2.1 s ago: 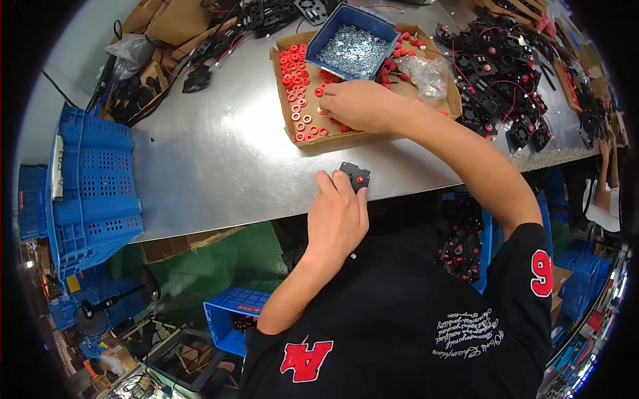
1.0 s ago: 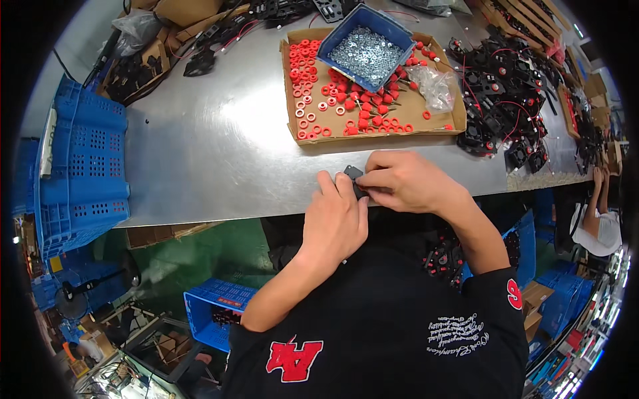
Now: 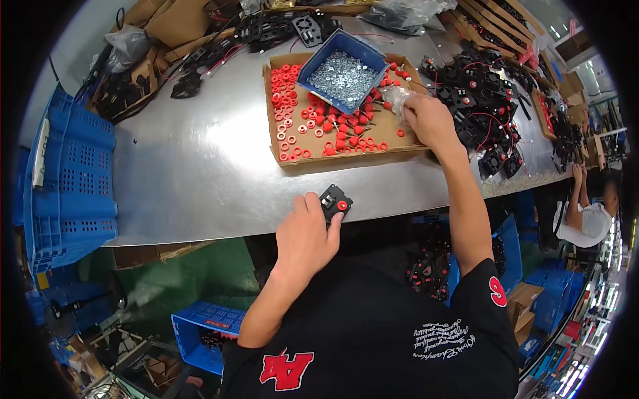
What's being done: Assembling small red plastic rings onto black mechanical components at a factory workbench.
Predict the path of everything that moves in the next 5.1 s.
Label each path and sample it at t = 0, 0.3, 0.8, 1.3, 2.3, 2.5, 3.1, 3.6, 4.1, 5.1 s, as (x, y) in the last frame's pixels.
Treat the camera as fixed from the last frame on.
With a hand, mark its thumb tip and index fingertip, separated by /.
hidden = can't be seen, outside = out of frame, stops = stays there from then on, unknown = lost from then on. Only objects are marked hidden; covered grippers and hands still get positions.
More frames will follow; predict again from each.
black fan bracket assembly: (333, 203) (333, 205) (334, 205) (335, 205) (309, 199) (287, 203) (309, 198) (310, 200) (315, 199) (318, 199)
red plastic ring: (342, 205) (341, 207) (342, 207) (342, 206) (318, 196) (297, 200) (317, 197) (319, 199) stops
small metal washer: hidden hidden hidden hidden hidden hidden hidden (417, 107) (323, 196) (325, 199)
left hand: (339, 215)/(315, 207) (338, 217)/(314, 209) (340, 218)/(316, 210) (339, 218)/(316, 211) (320, 209)/(292, 207) (299, 210)/(272, 210) (318, 208)/(291, 207) (320, 209)/(294, 209) (324, 210)/(298, 207) (325, 211)/(299, 209)
right hand: (407, 111)/(410, 110) (407, 111)/(409, 110) (409, 101)/(412, 101) (402, 142)/(397, 135) (357, 221)/(357, 208) (401, 153)/(400, 143) (409, 105)/(411, 104) (420, 109)/(421, 111) (334, 197)/(332, 191) (350, 101)/(351, 92)

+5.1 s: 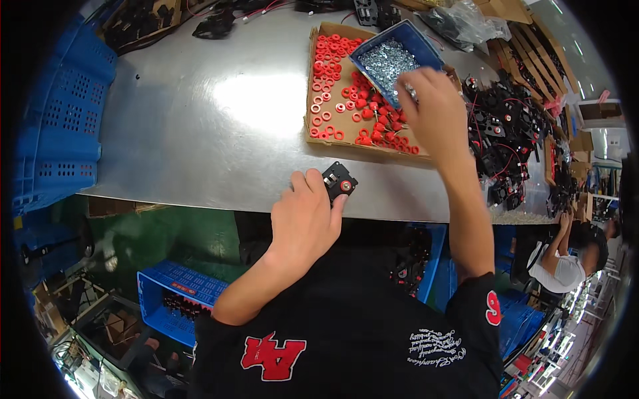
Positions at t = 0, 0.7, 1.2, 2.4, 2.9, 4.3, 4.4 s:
black fan bracket assembly: (337, 184) (338, 181) (338, 182) (339, 181) (341, 183) (341, 216) (347, 229)
red plastic ring: (345, 186) (346, 184) (346, 186) (347, 186) (349, 186) (346, 205) (353, 214)
small metal nut: hidden hidden hidden (346, 184) (349, 185) (341, 205) (349, 214)
left hand: (342, 198)/(315, 189) (342, 197)/(316, 188) (342, 198)/(316, 190) (343, 200)/(318, 191) (343, 199)/(318, 192) (344, 220)/(346, 211) (353, 230)/(358, 218)
right hand: (402, 94)/(406, 86) (400, 81)/(401, 77) (392, 73)/(395, 69) (358, 191)/(353, 181) (375, 194)/(365, 178) (368, 229)/(373, 195) (372, 235)/(375, 208)

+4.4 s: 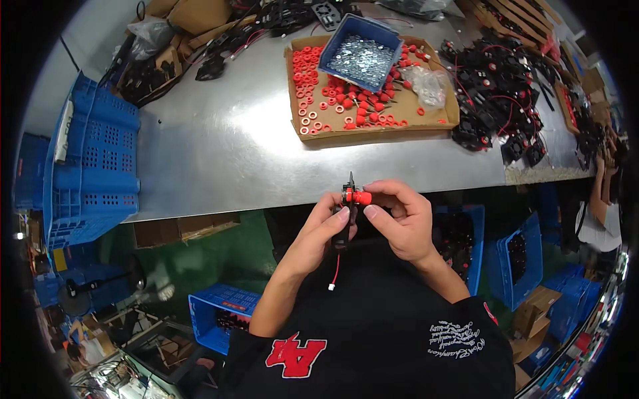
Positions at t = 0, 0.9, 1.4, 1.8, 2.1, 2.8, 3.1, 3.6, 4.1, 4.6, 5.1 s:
black fan bracket assembly: (345, 209) (360, 255) (363, 256) (360, 241) (371, 214) (404, 204) (446, 182) hidden hidden hidden hidden
black fan bracket assembly: (211, 68) (211, 68) (211, 68) (211, 68) (211, 68) (211, 68) (211, 68) (211, 68) (213, 72) (268, 149) (315, 164)
red plastic ring: (348, 196) (357, 239) (356, 241) (355, 226) (367, 207) (411, 201) (460, 173) hidden hidden hidden hidden
small metal nut: (344, 196) (353, 240) (352, 240) (351, 225) (372, 217) (411, 201) (460, 173) hidden hidden hidden hidden
left hand: (348, 208)/(358, 200) (361, 252)/(370, 238) (354, 259)/(374, 233) (359, 242)/(372, 222) (373, 220)/(373, 209) (399, 210)/(392, 199) (409, 210)/(405, 197) (312, 170)/(312, 171) (219, 82)/(205, 74) (272, 148)/(275, 142) (317, 161)/(325, 160)
right hand: (371, 211)/(367, 185) (383, 248)/(380, 236) (384, 251)/(384, 241) (381, 235)/(379, 219) (394, 217)/(390, 202) (406, 224)/(414, 188) (462, 189)/(461, 165) (549, 143)/(547, 142) (449, 162)/(467, 145) (329, 192)/(337, 144) (352, 183)/(341, 161)

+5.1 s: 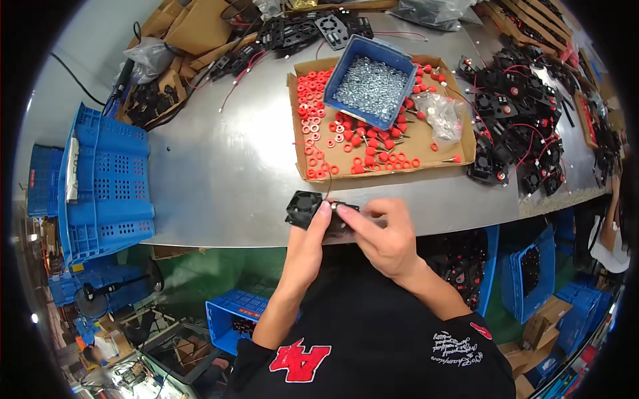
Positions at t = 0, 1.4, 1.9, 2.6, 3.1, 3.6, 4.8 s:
black fan bracket assembly: (319, 212) (361, 233) (313, 227) (301, 221) (286, 223) (297, 220) (322, 227)
red knob with threaded post: hidden hidden hidden (323, 212) (309, 219) (321, 223) (336, 219)
red plastic ring: hidden hidden hidden hidden (335, 127) (321, 220) (330, 218)
left hand: (323, 204)/(331, 200) (370, 261)/(347, 206) (329, 247)/(331, 216) (325, 222)/(323, 206) (309, 223)/(303, 202) (321, 227)/(318, 204) (313, 220)/(335, 206)
right hand: (357, 227)/(345, 210) (372, 224)/(362, 214) (405, 125)/(412, 121) (336, 211)/(332, 204) (336, 144)/(338, 138) (330, 224)/(322, 215) (338, 226)/(334, 207)

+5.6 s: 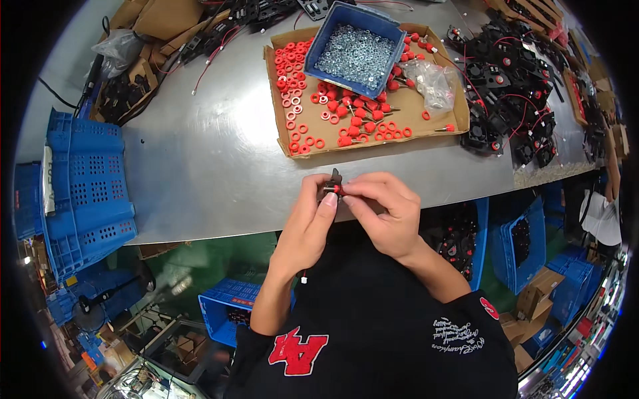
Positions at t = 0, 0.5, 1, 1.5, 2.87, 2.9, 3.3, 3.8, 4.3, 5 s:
black fan bracket assembly: (332, 192) (340, 182) (344, 186) (341, 185) (342, 185) (342, 185) (344, 186) (343, 186) stops
red knob with threaded post: (336, 189) (344, 183) (349, 187) (346, 188) (348, 188) (348, 188) (348, 189) (349, 188) (344, 189) (349, 183)
red plastic ring: hidden hidden hidden hidden hidden hidden (312, 129) (342, 164) (344, 190) (349, 183)
left hand: (333, 195)/(332, 183) (350, 193)/(328, 177) (352, 198)/(332, 184) (349, 200)/(328, 183) (351, 200)/(330, 184) (352, 200)/(330, 184) (353, 199)/(331, 186) (353, 202)/(329, 182) (351, 202)/(329, 181) (350, 193)/(325, 177)
right hand: (354, 197)/(353, 182) (358, 191)/(360, 157) (346, 123)/(355, 117) (348, 126)/(362, 121) (338, 125)/(337, 119) (339, 124)/(337, 118) (327, 134)/(323, 125) (348, 162)/(348, 155) (392, 147)/(391, 141) (444, 81)/(446, 77)

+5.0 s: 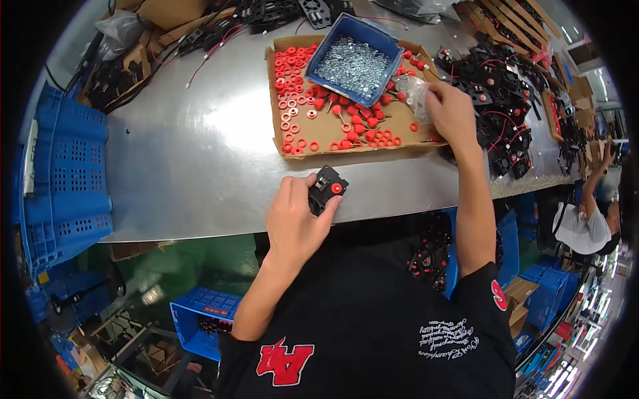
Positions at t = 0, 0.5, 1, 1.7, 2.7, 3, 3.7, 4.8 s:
small metal nut: hidden hidden hidden hidden hidden (360, 63) (337, 188) (339, 189)
right hand: (430, 97)/(431, 93) (348, 194)/(346, 188) (362, 170)/(356, 158) (362, 68)/(367, 70) (356, 73)/(360, 72) (364, 74)/(361, 71) (349, 194)/(345, 184) (362, 199)/(351, 186)

